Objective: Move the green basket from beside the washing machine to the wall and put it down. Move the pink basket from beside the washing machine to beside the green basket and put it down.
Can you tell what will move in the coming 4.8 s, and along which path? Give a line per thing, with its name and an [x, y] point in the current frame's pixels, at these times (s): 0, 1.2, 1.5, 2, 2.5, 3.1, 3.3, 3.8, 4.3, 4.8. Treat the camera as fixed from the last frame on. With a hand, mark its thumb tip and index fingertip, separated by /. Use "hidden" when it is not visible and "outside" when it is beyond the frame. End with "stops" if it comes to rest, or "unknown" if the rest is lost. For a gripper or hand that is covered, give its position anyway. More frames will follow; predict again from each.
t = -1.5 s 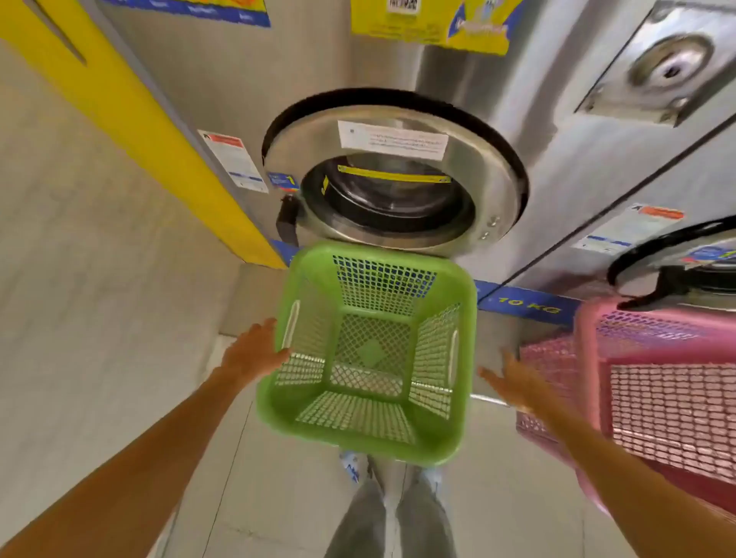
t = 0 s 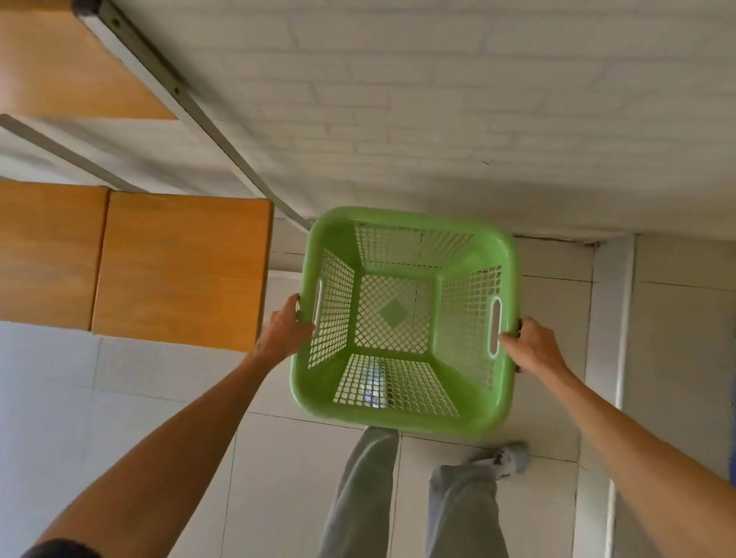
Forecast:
green plastic laundry basket: [403, 320] [356, 281] stops
left hand: [308, 325]/[302, 300] [321, 337]/[308, 290] outside/[521, 421] outside outside outside outside outside outside outside
right hand: [502, 338]/[511, 335] [463, 340]/[485, 329] outside unknown

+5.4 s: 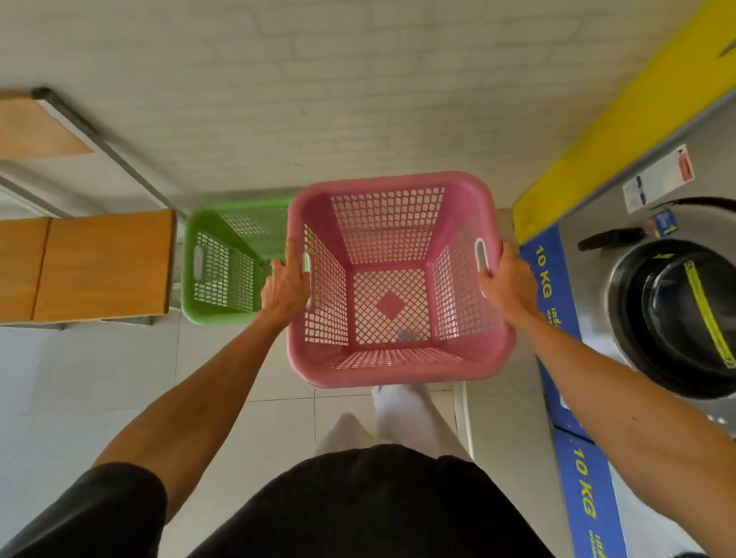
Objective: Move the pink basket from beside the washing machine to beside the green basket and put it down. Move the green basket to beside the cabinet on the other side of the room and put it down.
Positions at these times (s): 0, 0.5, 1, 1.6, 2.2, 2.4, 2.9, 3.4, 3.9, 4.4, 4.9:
green plastic laundry basket: [236, 260] [236, 260] [236, 260] [236, 260] [236, 260] [236, 260] [265, 263] [255, 260] [142, 227] outside outside
pink plastic laundry basket: [398, 280] [393, 247] [389, 251] [391, 252] [400, 254] [400, 254] [400, 254] [400, 254] [400, 254] [400, 254] hidden
left hand: [306, 267]/[292, 233] [324, 250]/[318, 208] [338, 259]/[325, 224] [336, 256]/[328, 227] [271, 242]/[243, 221] [221, 258]/[196, 234] [201, 260]/[185, 238] [176, 248]/[161, 232] outside outside outside
right hand: [483, 267]/[501, 253] [461, 235]/[470, 231] [449, 246]/[455, 241] [444, 252]/[454, 245] [353, 231]/[373, 213] [309, 237]/[329, 219] [294, 252]/[303, 226] [292, 240]/[299, 214] [128, 108]/[132, 82] outside outside

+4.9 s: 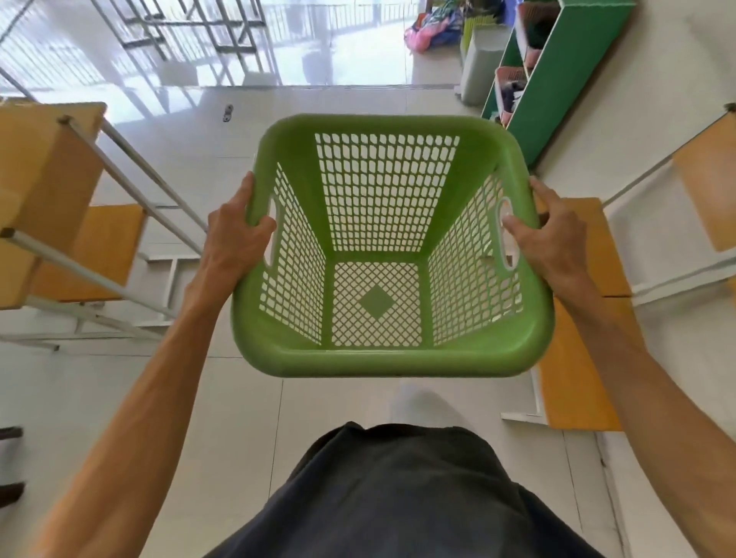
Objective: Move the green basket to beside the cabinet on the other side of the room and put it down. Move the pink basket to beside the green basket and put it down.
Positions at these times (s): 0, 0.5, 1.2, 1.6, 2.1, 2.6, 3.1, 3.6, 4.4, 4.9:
green plastic laundry basket: [389, 251] [398, 120] [461, 16] [515, 39] [535, 102] [532, 158] [533, 167] [531, 169] [529, 177] [529, 177]
left hand: [272, 216]/[251, 167] [315, 70]/[304, 33] outside outside [534, 45]/[556, 34] [525, 106]/[547, 104] [527, 117]/[550, 113] [526, 118]/[550, 114] [595, 42]/[613, 43] [603, 120]/[633, 137]
right hand: [505, 213]/[534, 175] [486, 80]/[509, 55] [529, 1]/outside [553, 49]/[586, 51] [560, 113]/[583, 119] [547, 175]/[562, 179] [549, 183]/[564, 187] [546, 185]/[563, 187] [563, 116]/[559, 137] [493, 165]/[477, 194]

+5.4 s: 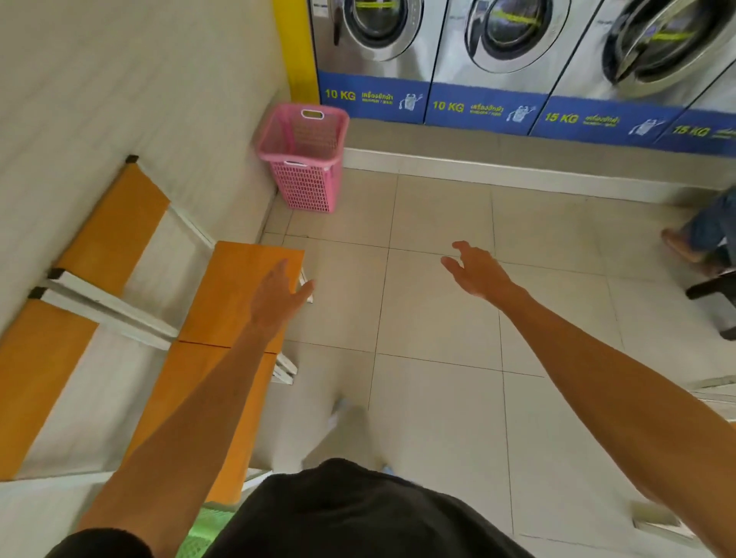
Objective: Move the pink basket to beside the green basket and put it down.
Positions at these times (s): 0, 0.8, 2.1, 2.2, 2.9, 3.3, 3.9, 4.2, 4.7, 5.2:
pink plastic laundry basket: [304, 155] [304, 155] [304, 155] [304, 155] [306, 147] [302, 100] [367, 121] [415, 158] [407, 277] [324, 507]
left hand: [314, 278]/[287, 261] [330, 115]/[309, 109] [310, 91]/[289, 104] [310, 99]/[289, 113] [296, 150]/[278, 153] [291, 90]/[275, 97] [438, 94]/[447, 103] [504, 123]/[526, 135] [519, 265]/[554, 295] outside
right hand: [444, 259]/[456, 248] [403, 105]/[409, 106] [329, 54]/[328, 61] [322, 64]/[320, 68] [314, 106]/[309, 104] [286, 49]/[276, 49] [312, 66]/[291, 71] [353, 114]/[338, 123] [323, 248]/[299, 271] [205, 463]/[149, 494]

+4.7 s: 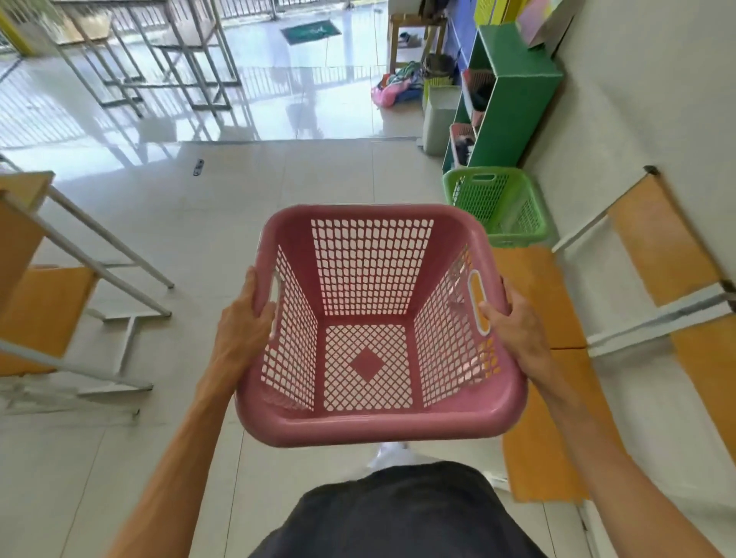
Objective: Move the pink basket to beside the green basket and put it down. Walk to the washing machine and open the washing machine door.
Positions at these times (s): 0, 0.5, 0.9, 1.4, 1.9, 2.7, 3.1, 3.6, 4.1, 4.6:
pink plastic laundry basket: [382, 328] [413, 200] [449, 147] [505, 143] [516, 157] [485, 227] [482, 238] stops
left hand: [275, 297]/[253, 261] [343, 129]/[335, 105] [411, 49]/[417, 25] [504, 37]/[522, 16] [524, 55]/[545, 41] [488, 154]/[501, 147] [484, 166]/[495, 159] [495, 126]/[506, 123] [507, 122]/[522, 136] [470, 172]/[494, 193]
right hand: [482, 297]/[493, 272] [488, 160]/[508, 146] [510, 121]/[532, 112] [550, 118]/[577, 121] [556, 119]/[578, 128] [510, 213]/[521, 223] [498, 229]/[504, 237] [507, 170]/[512, 190] [489, 156]/[483, 178] [384, 209]/[369, 234]

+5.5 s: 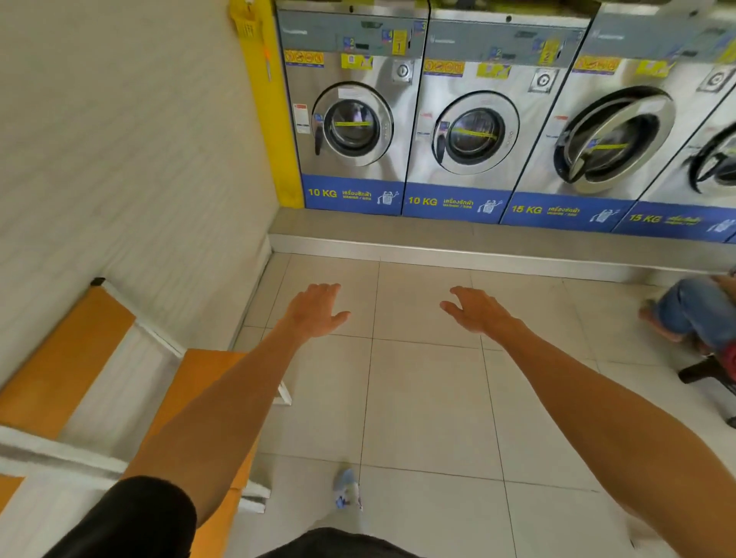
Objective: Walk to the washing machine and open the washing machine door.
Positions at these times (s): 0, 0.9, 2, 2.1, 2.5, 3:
left hand: [348, 315]/[335, 286] [418, 162]/[407, 150] [432, 117]/[434, 108] [431, 118]/[436, 110] [427, 115]/[439, 107] [423, 119]/[439, 108]
right hand: [445, 304]/[454, 291] [477, 159]/[484, 162] [444, 134]/[450, 138] [440, 137]/[446, 142] [438, 142]/[442, 144] [445, 153]/[448, 155]

